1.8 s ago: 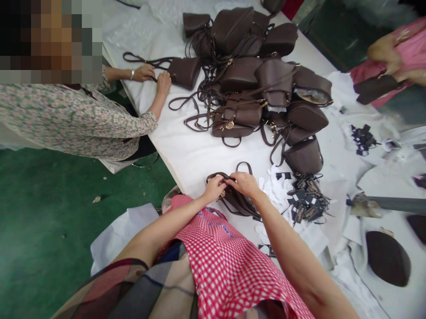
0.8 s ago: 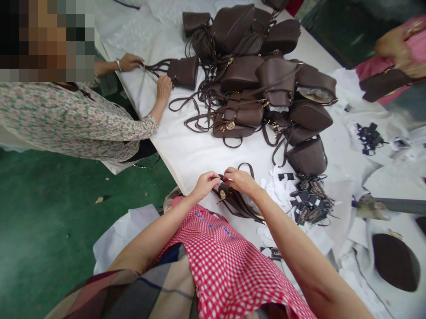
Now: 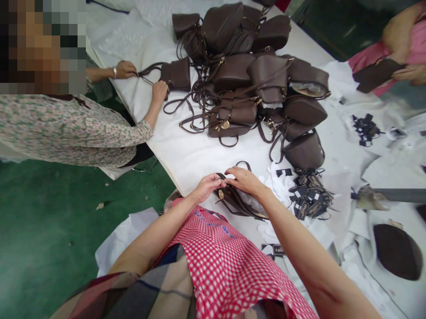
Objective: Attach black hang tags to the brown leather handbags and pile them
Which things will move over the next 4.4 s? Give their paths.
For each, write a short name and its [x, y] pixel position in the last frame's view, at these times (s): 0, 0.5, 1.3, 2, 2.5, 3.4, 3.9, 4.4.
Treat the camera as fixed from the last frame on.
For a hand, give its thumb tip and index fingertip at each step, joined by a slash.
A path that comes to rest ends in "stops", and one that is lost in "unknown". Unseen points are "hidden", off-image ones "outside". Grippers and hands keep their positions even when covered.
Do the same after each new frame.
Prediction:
brown leather handbag: [241, 200] [243, 201] [234, 201] [239, 202] [233, 194] [247, 194] [275, 219] [269, 223]
black hang tag: hidden [228, 183] [214, 176] [212, 185] [187, 182] [255, 237] stops
left hand: [223, 182]/[221, 182] [224, 183]/[226, 179] [211, 177]/[217, 175] [210, 179]/[215, 174] [176, 183]/[180, 179] [194, 198]/[188, 196] [251, 211]/[245, 205] [239, 197]/[243, 197]
right hand: [228, 180]/[225, 175] [236, 184]/[229, 179] [221, 176]/[221, 179] [218, 180]/[216, 179] [235, 193]/[238, 183] [247, 185]/[249, 184] [236, 214]/[236, 197] [343, 241]/[331, 253]

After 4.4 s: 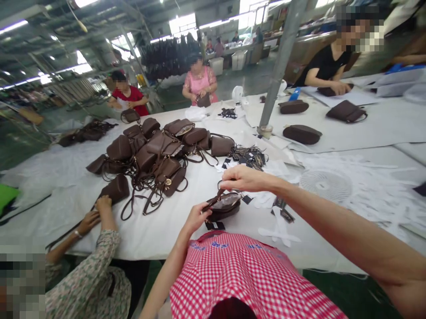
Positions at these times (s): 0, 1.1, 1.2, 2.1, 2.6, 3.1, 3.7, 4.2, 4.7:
brown leather handbag: [223, 206] [219, 209] [214, 208] [203, 210] [202, 212] [206, 211] stops
left hand: [210, 212]/[213, 209] [210, 199]/[208, 188] [201, 191]/[201, 191] [164, 192]/[165, 188] [166, 192]/[168, 188] [197, 197]/[197, 182] [181, 188]/[182, 189] [164, 184]/[164, 193] [200, 186]/[196, 181]
right hand: [219, 185]/[231, 190] [205, 169]/[213, 182] [209, 166]/[218, 177] [224, 172]/[236, 178] [210, 191]/[221, 193] [195, 194]/[197, 197] [204, 186]/[206, 187] [212, 191]/[214, 193] [205, 193]/[192, 177]

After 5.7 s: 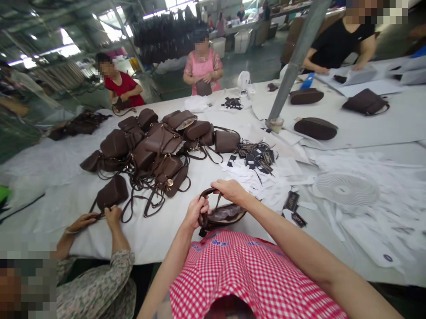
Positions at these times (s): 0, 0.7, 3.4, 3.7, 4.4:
brown leather handbag: [225, 215] [229, 211] [226, 218] [227, 204] [224, 216]
left hand: [207, 197]/[208, 198] [221, 214]/[222, 212] [222, 209]/[224, 206] [220, 207]/[218, 188] [218, 201]/[207, 189]
right hand: [215, 192]/[215, 189] [223, 192]/[220, 187] [217, 210]/[218, 213] unknown

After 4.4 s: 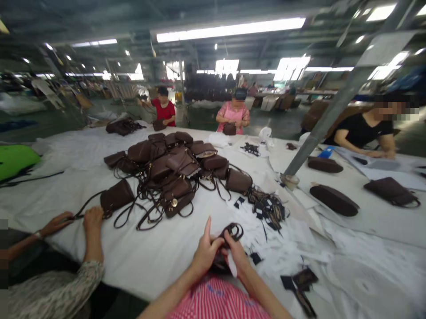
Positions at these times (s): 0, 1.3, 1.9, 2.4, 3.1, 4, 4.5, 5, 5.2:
brown leather handbag: [222, 259] [219, 263] [221, 262] [221, 265] [223, 267] stops
white paper strip: hidden [222, 247] [222, 249] [222, 251] [225, 258] stops
left hand: [220, 239]/[212, 221] [218, 243]/[224, 237] [218, 248]/[222, 240] [219, 245]/[221, 242] [220, 252]/[226, 247] [220, 255]/[224, 248] [220, 251]/[222, 252] [220, 255]/[222, 256] [219, 256]/[223, 255]

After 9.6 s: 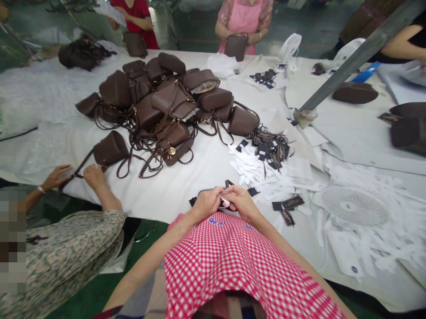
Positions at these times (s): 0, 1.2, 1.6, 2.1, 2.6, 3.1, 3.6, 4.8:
brown leather handbag: [224, 206] [227, 200] [227, 198] [220, 197] [223, 190] [226, 191] [227, 187] [224, 186]
white paper strip: [226, 202] [219, 195] [222, 175] [217, 180] [223, 171] [226, 182] [232, 185] hidden
left hand: [220, 196]/[224, 194] [216, 195]/[221, 193] [219, 194]/[228, 190] [218, 186]/[221, 176] [221, 199]/[224, 198] [227, 193]/[228, 191] [229, 196]/[227, 197] [230, 200]/[231, 203]
right hand: [221, 194]/[225, 194] [226, 178]/[224, 180] [219, 171]/[222, 172] [216, 185]/[214, 170] [224, 176]/[217, 168] [226, 184]/[225, 183] [233, 185]/[230, 183] [221, 190]/[221, 191]

